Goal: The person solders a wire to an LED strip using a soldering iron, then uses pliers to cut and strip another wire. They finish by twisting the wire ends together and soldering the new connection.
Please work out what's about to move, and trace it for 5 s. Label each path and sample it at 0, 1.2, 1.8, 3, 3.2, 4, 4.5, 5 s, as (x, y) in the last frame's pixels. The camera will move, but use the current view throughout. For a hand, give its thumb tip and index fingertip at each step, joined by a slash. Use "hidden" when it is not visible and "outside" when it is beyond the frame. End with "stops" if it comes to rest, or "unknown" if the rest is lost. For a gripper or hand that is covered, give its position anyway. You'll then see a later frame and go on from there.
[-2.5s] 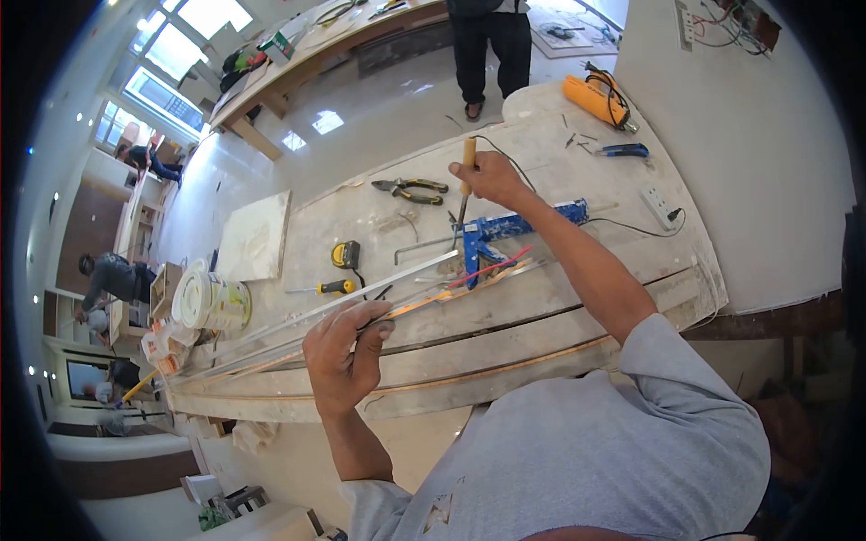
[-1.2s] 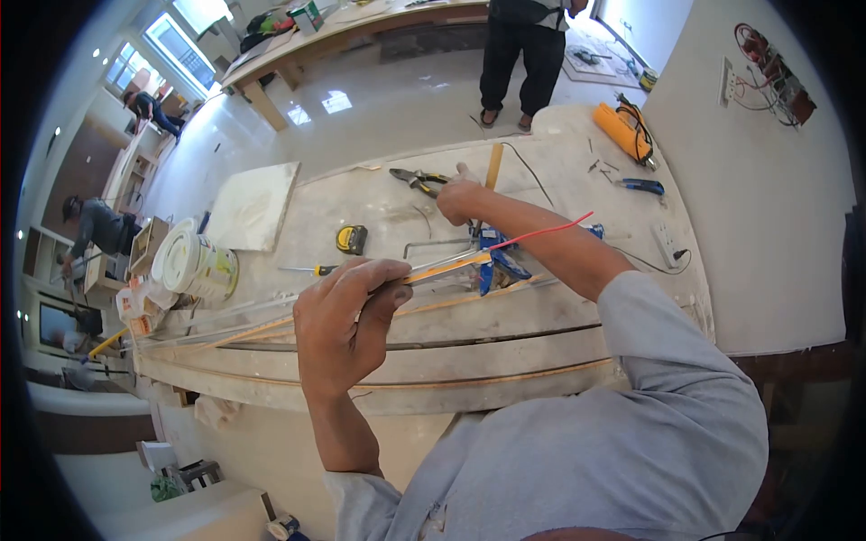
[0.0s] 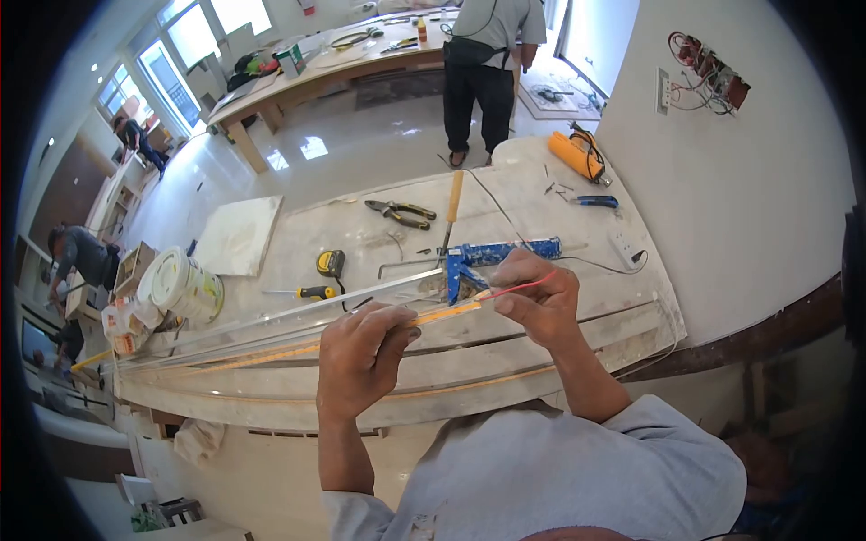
LED strip with red wire lead: (318, 348) (314, 363) (336, 350) (357, 368) (357, 372) (354, 367) (355, 358) (372, 356)
left hand: (411, 327)/(407, 312) (416, 343)/(412, 327) (430, 332)/(425, 320) (443, 354)/(441, 350) (444, 360)/(440, 354) (444, 358)/(441, 349) (441, 348)/(440, 337) (448, 342)/(447, 334)
right hand: (494, 308)/(496, 279) (497, 321)/(505, 300) (745, 415)/(720, 359) (680, 430)/(659, 371) (556, 324)/(539, 333) (532, 304)/(510, 325) (536, 267)/(539, 256) (519, 350)/(515, 341)

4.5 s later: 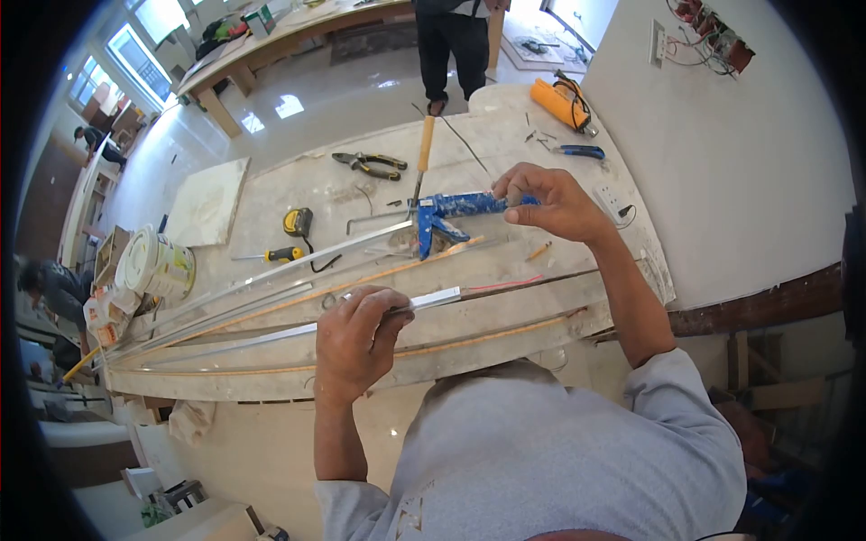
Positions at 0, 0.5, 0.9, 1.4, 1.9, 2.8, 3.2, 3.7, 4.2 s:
LED strip with red wire lead: (309, 329) (329, 324) (329, 329) (340, 348) (345, 366) (348, 367) (336, 363) (331, 351) (355, 349)
left hand: (404, 313)/(401, 301) (414, 304)/(412, 295) (406, 312)/(407, 306) (418, 338)/(416, 330) (423, 362)/(422, 353) (426, 360)/(427, 350) (416, 349)/(419, 340) (411, 337)/(416, 328) (434, 339)/(434, 331)
right hand: (512, 219)/(516, 206) (497, 309)/(492, 299) (505, 312)/(501, 302) (532, 287)/(526, 279) (477, 333)/(485, 333) (495, 294)/(490, 299) (531, 249)/(520, 268) (527, 247)/(514, 268) (502, 248)/(497, 262)

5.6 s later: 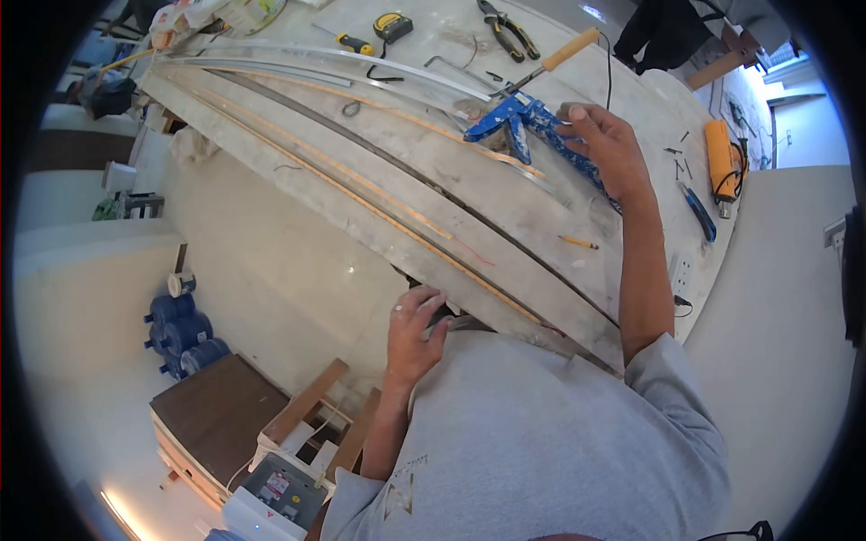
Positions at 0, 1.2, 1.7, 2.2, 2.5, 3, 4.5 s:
soldering iron with wooden handle: (552, 62) (552, 62) (552, 55) (690, 144) (716, 219) (658, 295) (714, 331)
short thin wire piece: (472, 54) (472, 54) (472, 54) (472, 54) (472, 54) (472, 54) (427, 117)
left hand: (446, 318)/(444, 296) (438, 304)/(438, 285) (450, 323)/(451, 304) (437, 313)/(444, 293) (389, 260)/(401, 242) (449, 31)/(459, 27) (412, 126)/(418, 126)
right hand: (573, 106)/(562, 112) (559, 58)/(558, 63) (540, 47)/(544, 50) (699, 141)/(691, 125) (727, 237)/(726, 206) (666, 324)/(682, 285) (721, 371)/(737, 327)

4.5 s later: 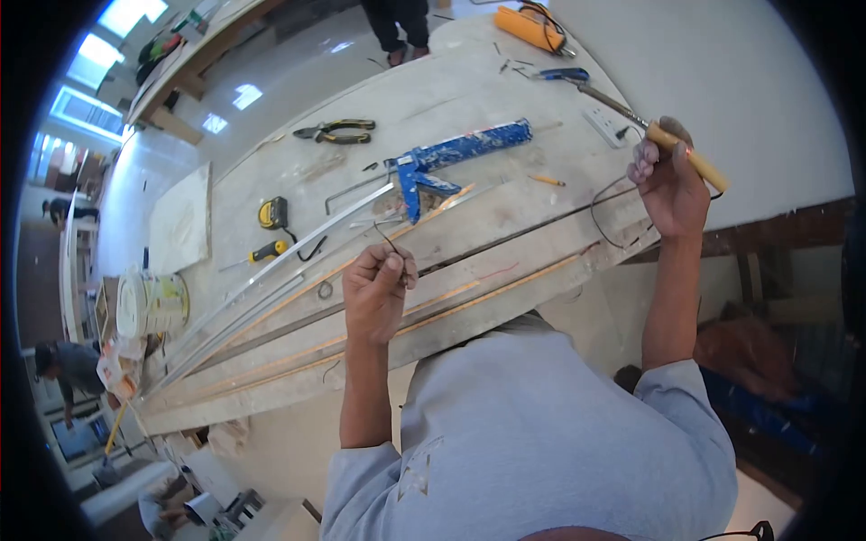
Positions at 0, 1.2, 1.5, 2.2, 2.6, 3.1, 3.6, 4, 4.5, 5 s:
soldering iron with wooden handle: (656, 134) (532, 111) (524, 103) (437, 90) (510, 109) (495, 104) (530, 127) (539, 131) (532, 150) (548, 134)
short thin wire piece: (386, 239) (373, 317) (353, 279) (318, 201) (338, 182) stops
short thin wire piece: (330, 369) (330, 369) (330, 369) (330, 369) (331, 368) (332, 366) (334, 364) (402, 343) (510, 305) (344, 226)
left hand: (392, 254)/(394, 250) (393, 319)/(388, 319) (417, 344)/(412, 342) (298, 220)/(299, 218) (279, 221)/(270, 214) (321, 376)/(313, 370) (327, 373)/(324, 368) (434, 362)/(428, 352) (508, 305)/(507, 301) (348, 228)/(346, 226)
right hand: (685, 144)/(662, 115) (565, 108)/(531, 91) (544, 89)/(508, 84) (441, 68)/(425, 81) (524, 85)/(496, 92) (513, 76)/(482, 98) (551, 102)/(512, 110) (556, 102)/(523, 117) (546, 125)/(518, 138) (564, 111)/(538, 120)

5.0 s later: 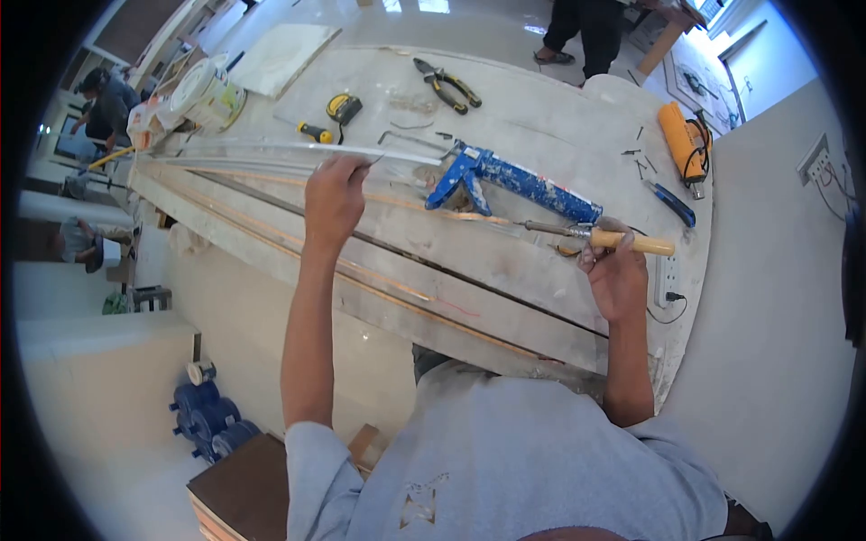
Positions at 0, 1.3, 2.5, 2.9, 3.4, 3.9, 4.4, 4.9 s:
soldering iron with wooden handle: (599, 238) (550, 282) (496, 295) (504, 299) (499, 298) (498, 297) (499, 306) (493, 307)
short thin wire piece: (371, 162) (393, 275) (444, 320) stops
left hand: (364, 167)/(365, 164) (388, 284)/(387, 285) (440, 323)/(445, 323) stops
right hand: (631, 232)/(602, 218) (562, 275)/(550, 265) (503, 305)/(493, 280) (509, 310)/(501, 284) (504, 309)/(498, 283) (504, 307)/(496, 281) (506, 316)/(497, 292) (501, 318)/(492, 293)

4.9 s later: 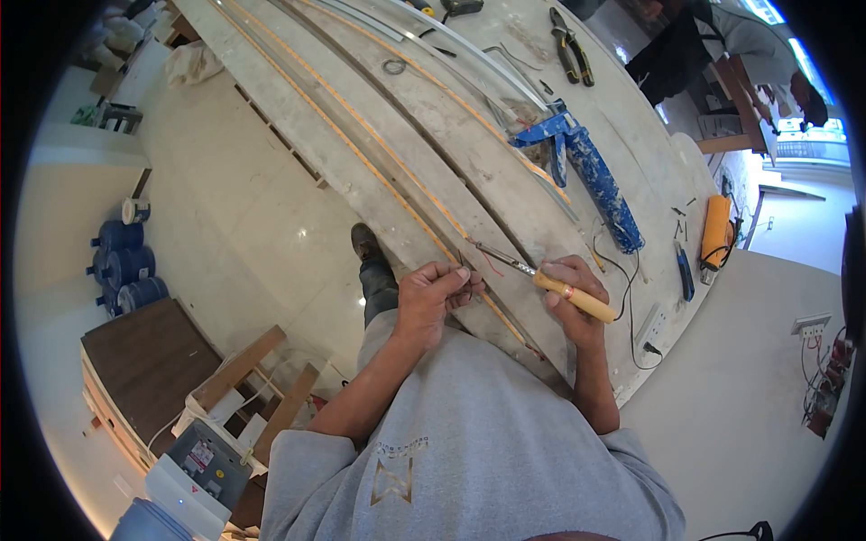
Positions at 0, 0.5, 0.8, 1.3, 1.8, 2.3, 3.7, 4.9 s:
soldering iron with wooden handle: (543, 280) (543, 280) (550, 282) (547, 282) (542, 280) (543, 279) (639, 204) (616, 87)
short thin wire piece: (463, 262) (463, 262) (471, 257) (470, 255) (469, 255) (471, 253) (460, 272) (374, 133)
left hand: (464, 266)/(467, 269) (465, 266)/(468, 269) (472, 262)/(474, 270) (473, 259)/(475, 268) (472, 259)/(475, 267) (473, 257)/(475, 269) (460, 274)/(461, 278) (370, 139)/(373, 143)
right hand: (546, 295)/(548, 265) (545, 295)/(547, 266) (552, 296)/(554, 268) (551, 296)/(553, 266) (546, 294)/(548, 265) (546, 292)/(548, 264) (666, 212)/(644, 201) (625, 63)/(619, 92)

